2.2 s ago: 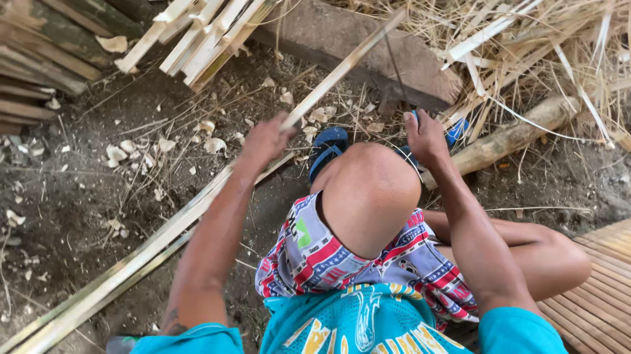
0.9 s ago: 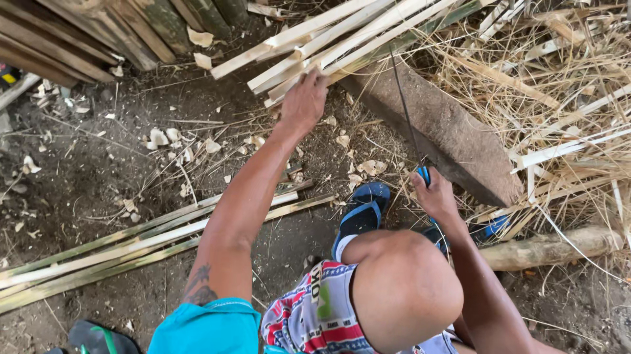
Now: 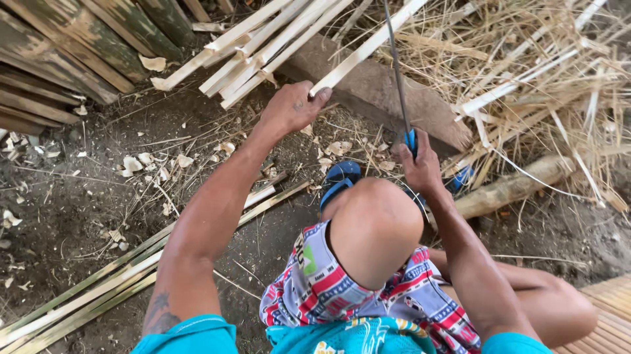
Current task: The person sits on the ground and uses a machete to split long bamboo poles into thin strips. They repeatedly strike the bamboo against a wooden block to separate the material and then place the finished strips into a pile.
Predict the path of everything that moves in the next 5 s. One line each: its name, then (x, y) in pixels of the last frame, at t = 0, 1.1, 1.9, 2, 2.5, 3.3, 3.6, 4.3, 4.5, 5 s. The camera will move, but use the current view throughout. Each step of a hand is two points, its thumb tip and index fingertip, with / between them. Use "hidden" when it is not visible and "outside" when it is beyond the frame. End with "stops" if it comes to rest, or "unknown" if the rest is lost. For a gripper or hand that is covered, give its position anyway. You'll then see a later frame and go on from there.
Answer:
machete with blue handle: (399, 84) (390, 126) (369, 144) (358, 157) (460, 111) (411, 113) (429, 104) (421, 104) (358, 123) (454, 104)
thick pale bamboo slat: (373, 43) (440, 115) (432, 119) (435, 117) (414, 140) (386, 144) (380, 146) (361, 152) (336, 162) (337, 166)
left hand: (330, 98)/(313, 104) (347, 169)/(340, 173) (343, 167)/(337, 179) (343, 166)/(337, 178) (325, 184)/(324, 170) (338, 170)/(325, 164) (319, 179)/(305, 171) (328, 171)/(312, 163) (341, 157)/(332, 151) (352, 168)/(340, 152)
right hand: (402, 146)/(414, 132) (422, 170)/(435, 174) (409, 186)/(420, 185) (410, 187)/(420, 185) (468, 150)/(478, 160) (427, 161)/(441, 151) (449, 152)/(462, 144) (423, 155)/(440, 151) (403, 164)/(417, 157) (450, 144)/(465, 145)

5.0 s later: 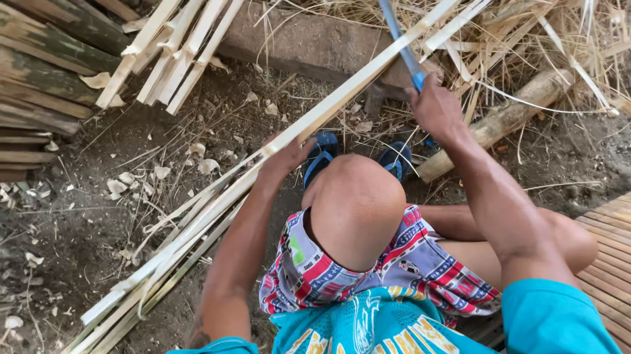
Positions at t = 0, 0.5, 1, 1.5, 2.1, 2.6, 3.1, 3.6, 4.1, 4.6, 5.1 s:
machete with blue handle: (402, 45) (365, 63) (299, 139) (414, 51) (410, 49) (336, 90) (392, 55) (416, 51) (337, 102) (444, 53) (434, 72)
thick pale bamboo slat: (281, 146) (270, 170) (255, 177) (258, 180) (274, 144) (265, 163) (284, 155) (257, 178) (259, 169) (260, 179) (291, 145)
thin peeled bamboo sliver: hidden hidden hidden hidden hidden hidden hidden (271, 151) (271, 153) (266, 167) (317, 113)
left hand: (317, 141)/(303, 128) (297, 144)/(292, 143) (288, 156)/(290, 161) (263, 184)/(256, 174) (329, 117)/(310, 92) (303, 130)/(296, 131) (322, 146)/(309, 136) (277, 174)/(270, 171) (273, 170)/(264, 170) (250, 187)/(245, 183) (309, 129)/(308, 106)
right hand: (408, 89)/(426, 86) (390, 111)/(407, 106) (395, 107)/(409, 101) (420, 97)/(439, 92) (416, 93)/(436, 94) (391, 114)/(406, 111) (407, 98)/(425, 98) (417, 94)/(433, 99) (406, 121)/(419, 117) (441, 94)/(452, 102) (422, 115)/(431, 116)

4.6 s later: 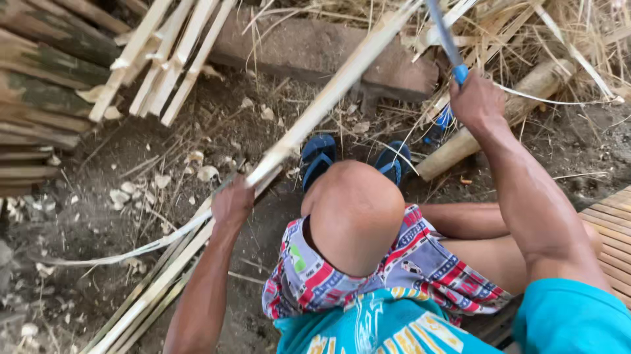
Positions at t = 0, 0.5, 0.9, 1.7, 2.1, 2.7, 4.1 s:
machete with blue handle: (446, 39) (436, 60) (472, 64) (408, 68) (427, 84) (446, 97) (306, 107)
thick pale bamboo slat: (258, 175) (286, 142) (308, 116) (308, 116) (308, 116) (308, 116) (286, 129)
thin peeled bamboo sliver: (266, 162) (315, 106) (345, 86) (313, 95) (313, 78) (578, 79) (509, 58)
left hand: (250, 183)/(245, 179) (307, 123)/(305, 99) (357, 90)/(355, 63) (366, 74)/(357, 71) (368, 53)/(368, 48) (583, 48)/(623, 48) (303, 122)/(304, 127)
right hand: (443, 83)/(455, 91) (424, 105)/(434, 106) (453, 108)/(443, 115) (411, 129)/(413, 134) (416, 132)/(413, 141) (428, 136)/(421, 149) (353, 128)/(372, 124)

